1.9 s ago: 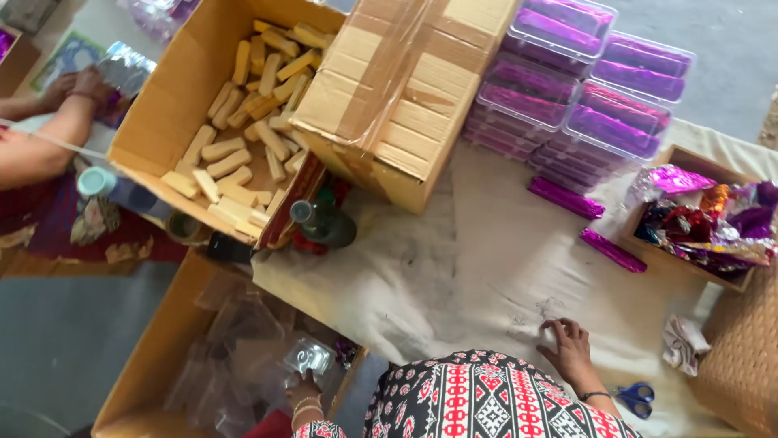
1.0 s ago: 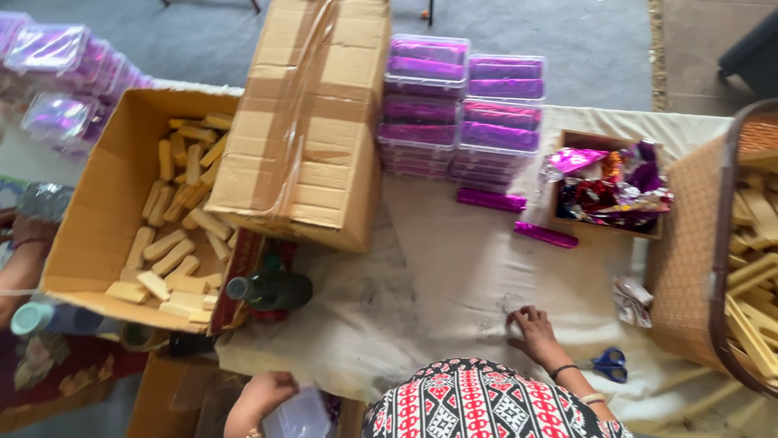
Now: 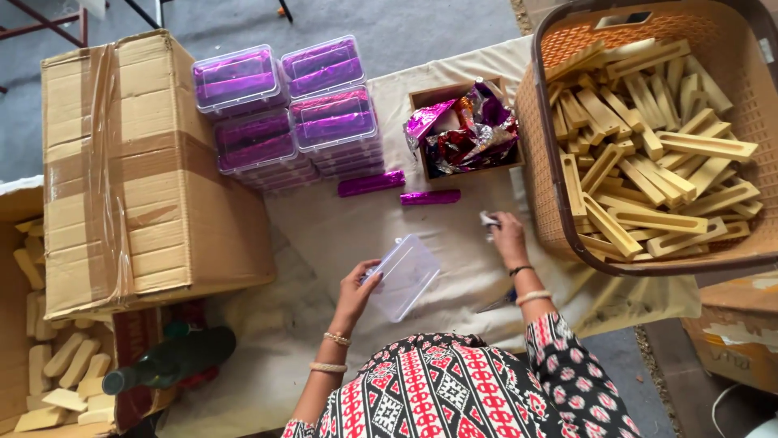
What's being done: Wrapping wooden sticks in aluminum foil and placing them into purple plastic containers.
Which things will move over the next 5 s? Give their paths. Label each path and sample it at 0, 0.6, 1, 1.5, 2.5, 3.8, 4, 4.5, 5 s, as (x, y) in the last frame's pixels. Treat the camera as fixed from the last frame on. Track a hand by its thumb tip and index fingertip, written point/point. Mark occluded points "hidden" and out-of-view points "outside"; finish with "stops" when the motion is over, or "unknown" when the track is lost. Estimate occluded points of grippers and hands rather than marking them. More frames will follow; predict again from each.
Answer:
clear plastic container with hinged lid: (402, 279) (428, 282) (419, 280) (394, 245) (382, 255) (364, 246) (364, 246) (372, 246) (371, 247)
small white cloth rag: (489, 224) (438, 237) (427, 281) stops
purple foil-wrapped stick: (430, 197) (430, 197) (430, 197) (430, 197) (430, 197) (418, 199) (419, 198) (406, 207) (367, 251)
left hand: (380, 274)/(379, 263) (409, 279)/(410, 268) (403, 266)/(397, 258) (422, 291)/(407, 247) (369, 271)/(366, 236) (365, 277)/(350, 250) (364, 276)/(349, 250) (365, 272)/(346, 245) (370, 276)/(354, 248)
right hand: (494, 223)/(493, 215) (435, 251)/(426, 240) (451, 247)/(453, 231) (417, 258)/(421, 255) (401, 294)/(391, 278) (428, 205)/(422, 189) (430, 203)/(424, 190) (419, 211)/(416, 197) (376, 245)/(368, 241)

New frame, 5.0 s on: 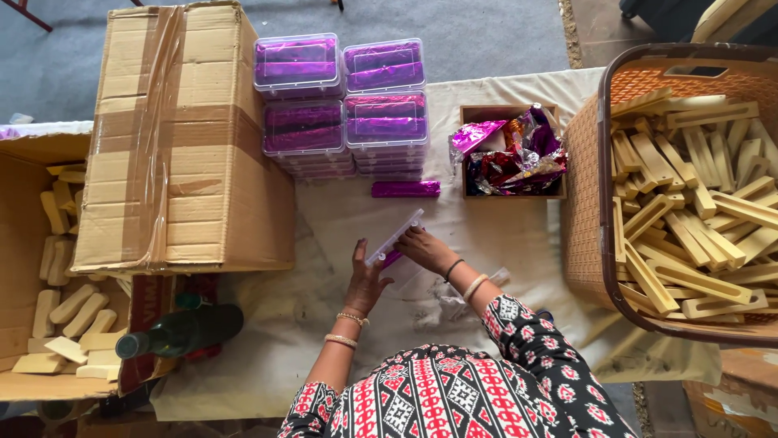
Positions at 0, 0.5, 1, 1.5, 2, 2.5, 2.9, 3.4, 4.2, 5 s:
clear plastic container with hinged lid: (400, 253) (399, 252) (398, 250) (401, 250) (393, 241) (393, 238) (392, 238) (392, 241) (393, 238) (391, 232)
purple foil-wrapped stick: (394, 255) (395, 251) (394, 249) (397, 245) (396, 246) (401, 242) (399, 244) (402, 244) stops
left hand: (393, 282)/(383, 251) (393, 280)/(384, 254) (392, 279)/(384, 248) (403, 277)/(399, 259) (385, 254)/(383, 236) (389, 256)/(394, 244) (399, 270)/(405, 262) (391, 259)/(396, 245) (393, 259)/(392, 255) (393, 255)/(385, 247)
right hand: (405, 252)/(397, 246) (411, 245)/(395, 234) (405, 247)/(403, 240) (404, 247)/(401, 237) (409, 245)/(405, 234) (407, 232)/(407, 229) (407, 229)/(406, 225) (409, 232)/(408, 229) (416, 250)/(414, 242) (416, 249)/(413, 234)

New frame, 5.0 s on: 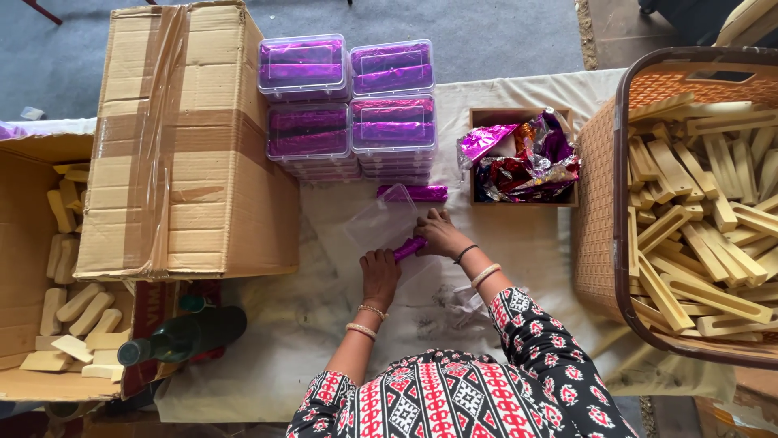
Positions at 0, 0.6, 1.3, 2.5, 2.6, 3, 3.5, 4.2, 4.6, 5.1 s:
right hand: (419, 255)/(416, 240) (414, 251)/(403, 230) (409, 258)/(415, 238) (408, 254)/(425, 233) (408, 255)/(424, 232) (418, 250)/(424, 232) (417, 249)/(422, 229) (416, 256)/(411, 233) (418, 254)/(416, 244) (415, 245)/(414, 239)

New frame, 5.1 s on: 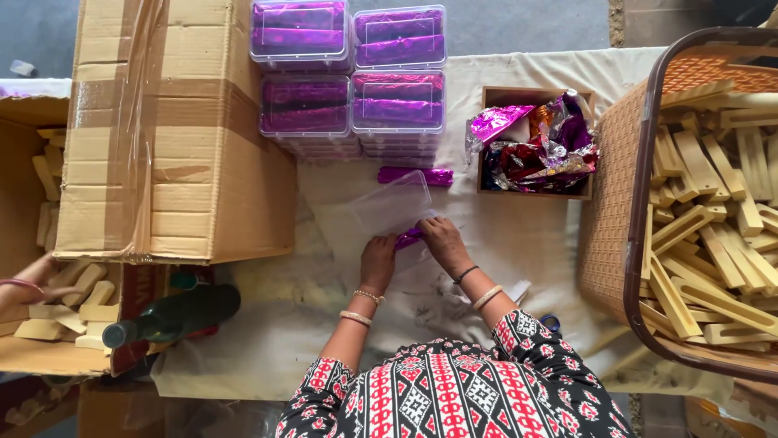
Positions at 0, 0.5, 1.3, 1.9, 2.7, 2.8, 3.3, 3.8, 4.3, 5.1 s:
clear plastic container with hinged lid: (401, 224) (400, 228) (402, 225) (403, 223) (402, 224) (401, 225) (401, 225) (409, 237) (413, 237) (412, 231)
purple foil-wrapped stick: (407, 237) (407, 238) (406, 239) (412, 243) (416, 241) (412, 244) (415, 247) (423, 262) (423, 258) (420, 241)
left hand: (393, 248)/(396, 240) (389, 244)/(394, 232) (403, 250)/(408, 236) (408, 248)/(409, 235) (405, 252)/(407, 237) (405, 251)/(407, 237) (409, 253)/(409, 241) (417, 266)/(415, 253) (417, 267)/(416, 255) (406, 250)/(411, 239)
right hand: (419, 235)/(419, 229) (423, 229)/(419, 227) (424, 227)/(421, 227) (421, 235)/(416, 230) (434, 225)/(430, 220) (427, 233)/(423, 229) (429, 246)/(425, 238) (440, 261)/(433, 250) (440, 267)/(439, 255) (428, 241)/(426, 230)

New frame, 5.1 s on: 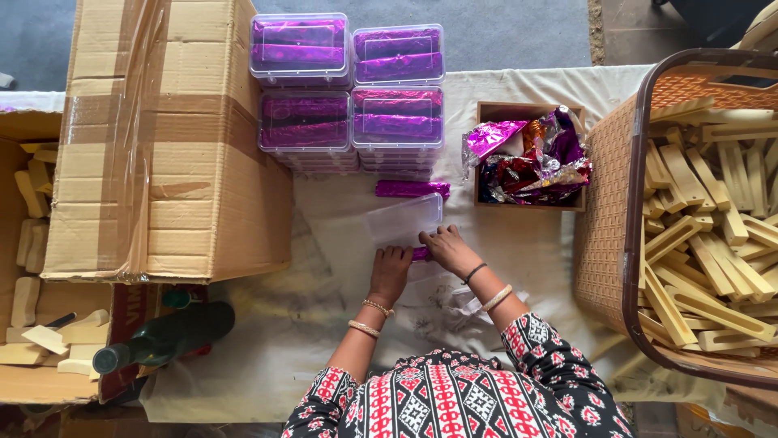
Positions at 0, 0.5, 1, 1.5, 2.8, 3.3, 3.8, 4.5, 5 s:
purple foil-wrapped stick: (419, 253) (417, 245) (414, 241) (409, 238) (421, 265) stops
purple foil-wrapped stick: (412, 190) (412, 190) (412, 188) (409, 186) (418, 255) (415, 252) (415, 245) stops
left hand: (403, 262)/(409, 251) (402, 257)/(407, 241) (405, 256)/(410, 243) (406, 254)/(410, 240) (406, 251)/(404, 245) (407, 250)/(402, 244) (406, 266)/(403, 250) (404, 270)/(390, 243) (412, 290)/(406, 247)
right hand: (426, 253)/(423, 242) (428, 248)/(425, 239) (445, 193)/(445, 182) (440, 189)/(430, 179) (455, 267)/(444, 256) (438, 267)/(431, 246) (435, 263)/(430, 252) (463, 255)/(462, 250) (442, 279)/(444, 254)

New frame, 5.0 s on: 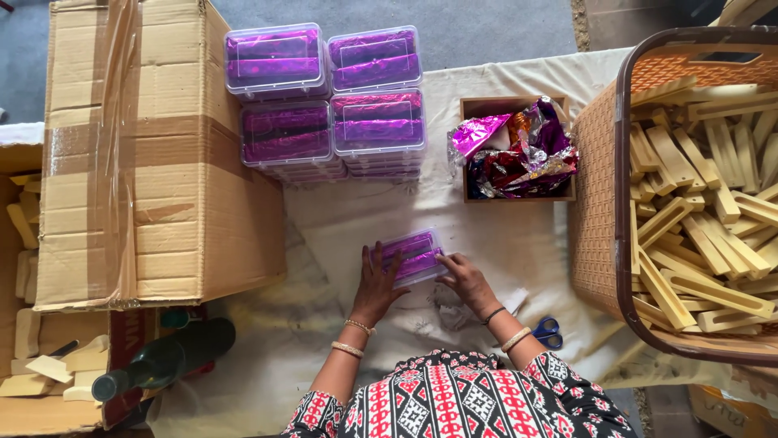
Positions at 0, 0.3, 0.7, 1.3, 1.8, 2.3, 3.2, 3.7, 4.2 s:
clear plastic container with hinged lid: (410, 259) (410, 260) (411, 255) (412, 249) (379, 131) (282, 124) stops
small white cloth rag: (466, 314) (466, 314) (466, 314) (466, 314) (466, 314) (466, 314) (466, 314) (518, 257) (518, 246)
purple foil-wrapped stick: (413, 265) (413, 265) (413, 265) (415, 257) (381, 144) (284, 135) stops
purple foil-wrapped stick: (407, 248) (407, 248) (407, 248) (408, 230) (378, 115) (283, 109) stops
left hand: (409, 292)/(399, 250) (408, 287)/(399, 250) (399, 282)/(394, 256) (357, 287)/(342, 266) (355, 289)/(342, 270) (356, 288)/(345, 270) (356, 285)/(346, 268) (351, 281)/(339, 264) (350, 285)/(338, 266)
right hand: (437, 279)/(437, 254) (441, 278)/(435, 256) (447, 268)/(446, 245) (458, 257)/(457, 228) (433, 147)/(441, 113) (328, 133)/(341, 118) (459, 304)/(461, 283) (524, 262)/(526, 250) (516, 241)/(526, 234)

